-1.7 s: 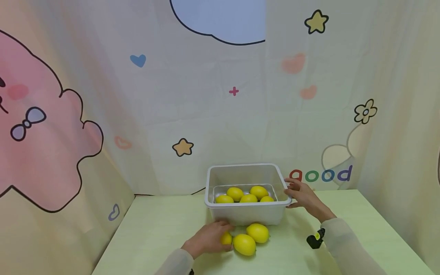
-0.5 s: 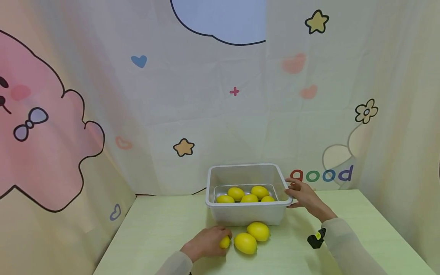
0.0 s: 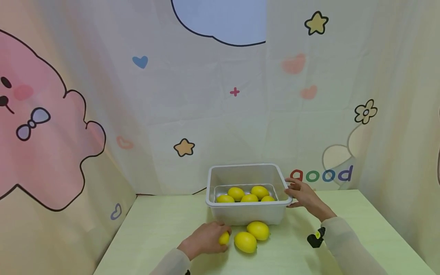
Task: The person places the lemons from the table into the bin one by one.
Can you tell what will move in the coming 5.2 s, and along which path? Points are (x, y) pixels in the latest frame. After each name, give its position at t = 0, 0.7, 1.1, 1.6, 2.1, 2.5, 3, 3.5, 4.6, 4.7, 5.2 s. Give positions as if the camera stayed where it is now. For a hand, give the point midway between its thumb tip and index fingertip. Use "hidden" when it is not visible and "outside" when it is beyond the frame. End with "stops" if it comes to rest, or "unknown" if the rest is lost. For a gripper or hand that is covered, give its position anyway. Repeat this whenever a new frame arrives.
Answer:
yellow lemon: (221, 238) (222, 227) (222, 217) (223, 204) (221, 190) (223, 180) (226, 171) (227, 163) (222, 179) (222, 180) (222, 185)
left hand: (231, 234) (232, 224) (231, 214) (232, 201) (231, 189) (231, 181) (234, 172) (235, 165) (233, 178) (233, 179) (234, 182)

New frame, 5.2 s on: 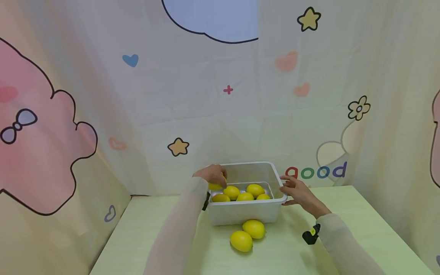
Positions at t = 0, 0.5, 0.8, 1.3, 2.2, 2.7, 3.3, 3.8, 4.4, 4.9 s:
yellow lemon: (217, 184) (218, 197) stops
left hand: (229, 181) (231, 178) (231, 176) (228, 176) (238, 189) (242, 197) (245, 213) (247, 228) (247, 231) (249, 233)

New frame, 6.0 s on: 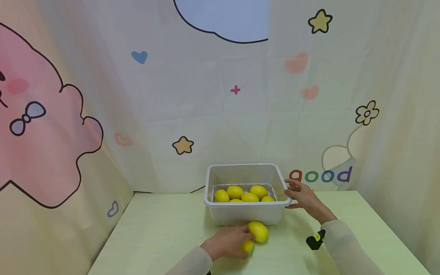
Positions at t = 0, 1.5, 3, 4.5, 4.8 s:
yellow lemon: (244, 245) (244, 243) (239, 205) (235, 175) (233, 175)
left hand: (252, 241) (250, 241) (244, 203) (241, 177) (240, 177)

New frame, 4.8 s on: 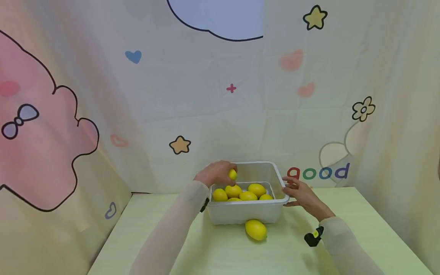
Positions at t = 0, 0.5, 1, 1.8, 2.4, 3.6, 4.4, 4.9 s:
left hand: (238, 176) (235, 178) (236, 180) (237, 181) (239, 180) (250, 195) (263, 228) (266, 235)

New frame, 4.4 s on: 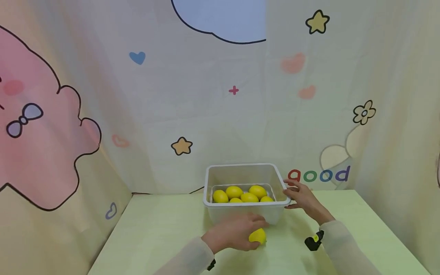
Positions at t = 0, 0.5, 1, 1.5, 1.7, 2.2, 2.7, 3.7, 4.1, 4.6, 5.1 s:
yellow lemon: (256, 235) (256, 235) (256, 236) (255, 245) (254, 245) (253, 248) (253, 243) (247, 225) (244, 215) (238, 198) (232, 183)
left hand: (264, 229) (268, 236) (265, 238) (262, 242) (261, 242) (258, 244) (259, 241) (253, 224) (250, 212) (245, 197) (239, 182)

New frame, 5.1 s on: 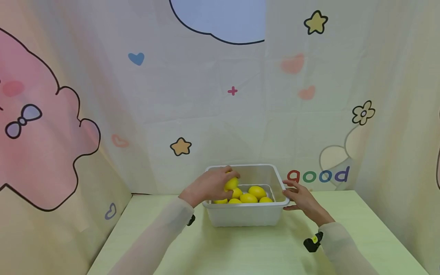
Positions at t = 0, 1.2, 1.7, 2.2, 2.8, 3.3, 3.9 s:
yellow lemon: (230, 183) (234, 166) (233, 168) (237, 176) (229, 191) hidden hidden
left hand: (237, 182) (240, 168) (240, 170) (243, 177) (242, 181) (242, 176) (238, 177)

